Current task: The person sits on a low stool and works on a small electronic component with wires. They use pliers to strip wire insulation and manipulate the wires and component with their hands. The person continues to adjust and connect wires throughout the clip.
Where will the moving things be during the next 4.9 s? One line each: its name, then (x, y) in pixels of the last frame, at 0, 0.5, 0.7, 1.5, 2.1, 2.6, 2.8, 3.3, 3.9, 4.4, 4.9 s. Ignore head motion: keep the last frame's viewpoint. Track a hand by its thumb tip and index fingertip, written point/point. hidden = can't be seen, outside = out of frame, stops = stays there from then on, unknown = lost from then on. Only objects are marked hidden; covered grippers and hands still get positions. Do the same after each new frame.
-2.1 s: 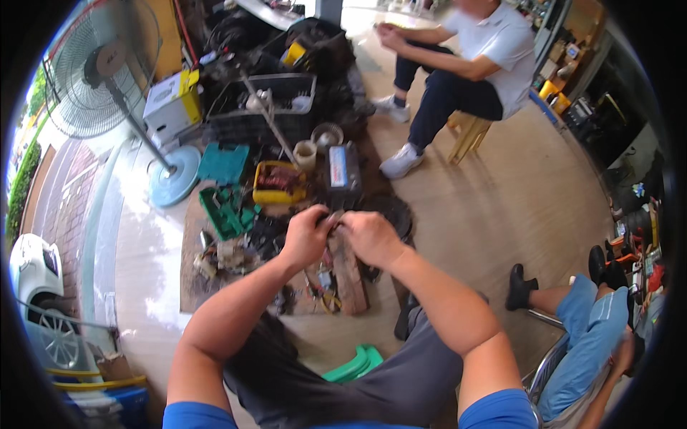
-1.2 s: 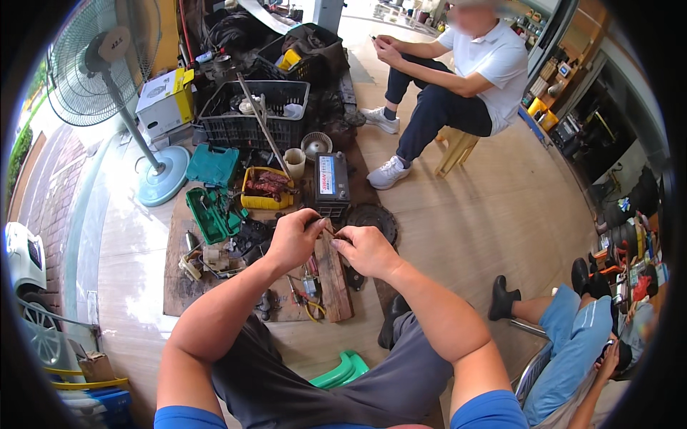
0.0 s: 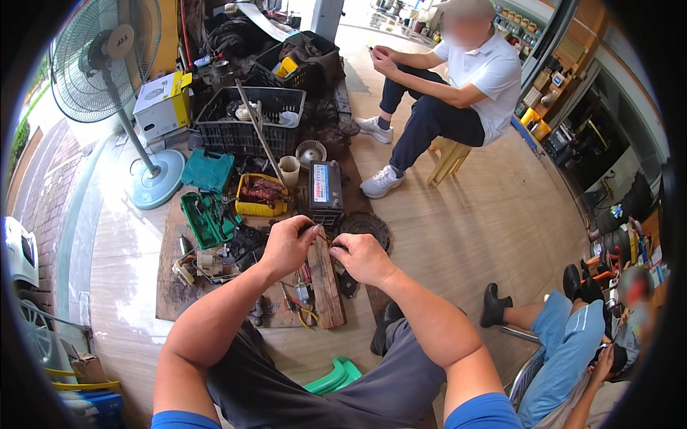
small dark component with wires: (320, 234) (324, 240) (326, 241) (321, 229) (321, 223) (303, 248) (261, 249) (231, 223) (236, 202) hidden hidden
left hand: (317, 228)/(313, 228) (326, 237)/(323, 234) (325, 239)/(324, 236) (319, 222)/(318, 226) (319, 220)/(316, 221) (299, 249)/(291, 246) (264, 252)/(257, 248) (228, 218)/(223, 227) (245, 202)/(235, 202) (268, 279)/(261, 280) (289, 302)/(279, 303)
right hand: (333, 249)/(335, 245) (332, 252)/(331, 244) (333, 252)/(330, 244) (338, 239)/(337, 233) (335, 238)/(335, 233) (349, 243)/(353, 227) (365, 227)/(371, 218) (398, 243)/(395, 221) (388, 263)/(397, 253) (371, 285)/(375, 260) (388, 301)/(385, 276)

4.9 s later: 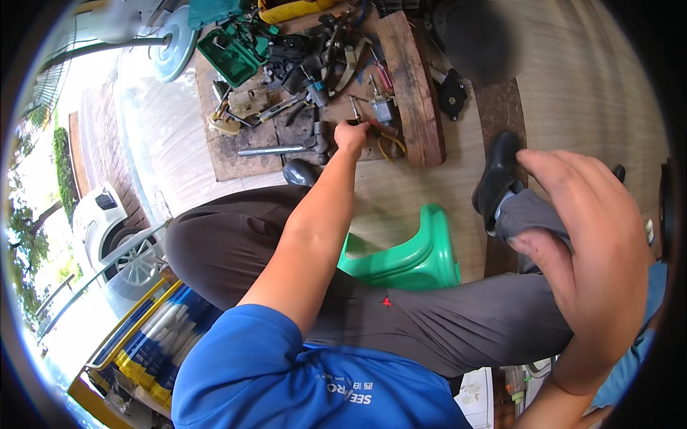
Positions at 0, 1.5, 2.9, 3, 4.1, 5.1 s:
small motor armature with worm shaft: (357, 118) (300, 195) (262, 141) (261, 139) (256, 181) (283, 171)
yellow-handled pliers: (388, 143) hidden hidden hidden (445, 147) (441, 142)
left hand: (369, 123)/(357, 124) (388, 159)/(396, 107) (342, 144)/(338, 100) (343, 143)/(339, 99) (352, 157)/(356, 119) (371, 169)/(359, 118)
right hand: (526, 238)/(538, 165) (461, 142)/(468, 121) (374, 142)/(382, 125) (375, 141)/(383, 125) (433, 154)/(416, 141) (426, 166)/(419, 133)

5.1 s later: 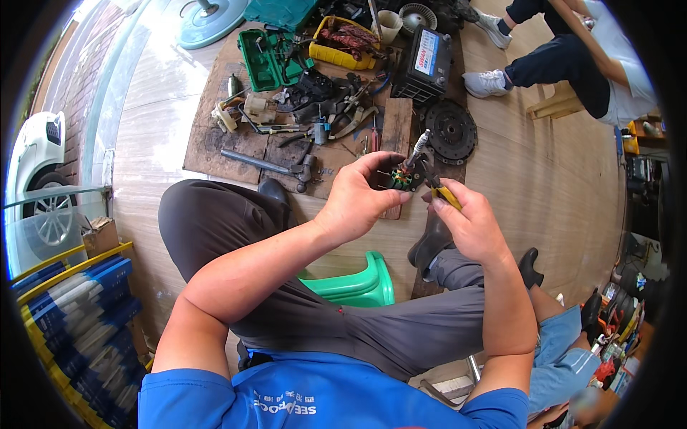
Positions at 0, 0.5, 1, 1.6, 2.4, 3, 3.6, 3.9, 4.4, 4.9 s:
small motor armature with worm shaft: (404, 173) (390, 176) (394, 174) (403, 176) (412, 179) (412, 180) (411, 178) (406, 174) (404, 178) (405, 179)
right hand: (436, 202)/(431, 184) (437, 205)/(433, 186) (436, 207)/(432, 188) (437, 210)/(432, 191) (439, 212)/(435, 192) (440, 211)/(439, 188) (437, 213)/(439, 199) (438, 207)/(440, 190) stops

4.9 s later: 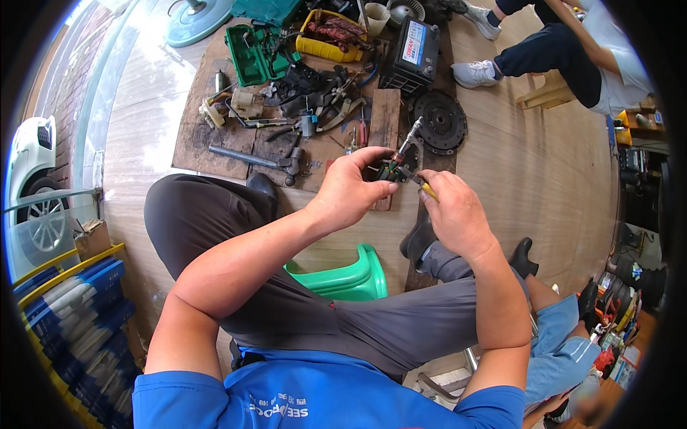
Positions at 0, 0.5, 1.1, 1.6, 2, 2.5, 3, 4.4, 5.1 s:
small motor armature with worm shaft: (393, 166) (392, 165) (392, 167) (375, 147) (357, 130) (312, 90) (305, 84) (389, 161) (345, 139)
yellow-handled pliers: (425, 187) (423, 187) (421, 188) (430, 180) (440, 172) (422, 169) (355, 197) hidden (355, 190)
left hand: (394, 189)/(393, 156) (395, 188)/(392, 156) (395, 189)/(392, 156) (376, 144)/(381, 140) (345, 119)/(359, 120) (297, 78)/(311, 77) (292, 60)/(301, 54) (381, 175)/(402, 148) (365, 159)/(356, 134)

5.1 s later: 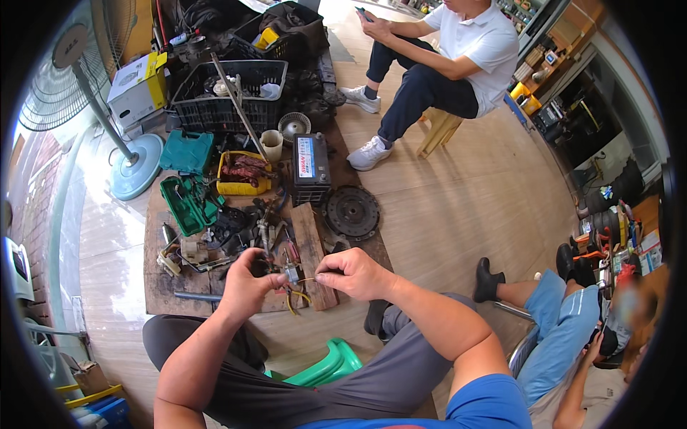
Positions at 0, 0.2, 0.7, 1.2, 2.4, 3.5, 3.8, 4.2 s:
small motor armature with worm shaft: (264, 266) (253, 250) (255, 248) (290, 268) (240, 238) (286, 266) (277, 267) (250, 243)
left hand: (282, 275)/(271, 259) (256, 250)/(253, 239) (269, 257)/(262, 242) (297, 284)/(295, 261) (251, 245)/(242, 230) (292, 284)/(291, 261) (287, 279)/(274, 259) (248, 247)/(253, 229)
right hand: (319, 279)/(317, 279) (331, 278)/(331, 274) (350, 249)/(348, 228) (297, 272)/(289, 275) (323, 270)/(319, 261) (305, 266)/(302, 269) (312, 275)/(309, 269) (329, 266)/(331, 261)

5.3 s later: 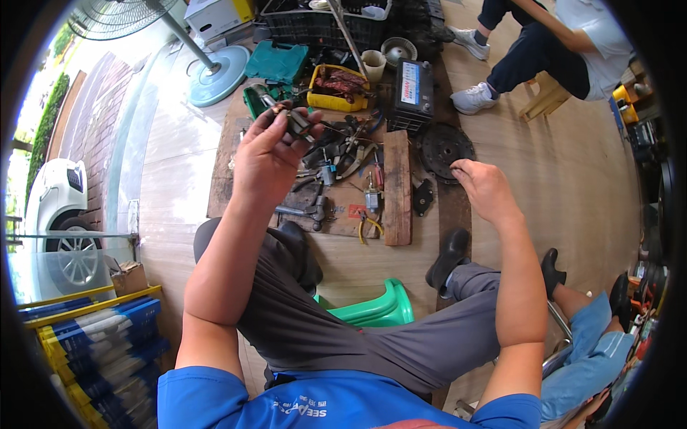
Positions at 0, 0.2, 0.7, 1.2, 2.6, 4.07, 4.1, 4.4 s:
small motor armature with worm shaft: (293, 122) (317, 132) (370, 183) (373, 187) (296, 121) (342, 157) (336, 153) (341, 153)
left hand: (279, 117)/(288, 105) (309, 130)/(317, 115) (369, 196)/(377, 162) (372, 203)/(376, 175) (284, 112)/(292, 110) (346, 161)/(342, 148) (336, 151)/(336, 142) (334, 148)/(342, 136)
right hand: (454, 175)/(455, 164) (438, 209)/(439, 159) (396, 201)/(404, 167) (410, 189)/(404, 185) (459, 165)/(460, 161) (402, 209)/(401, 203) (403, 210)/(403, 204) (419, 196)/(418, 180)

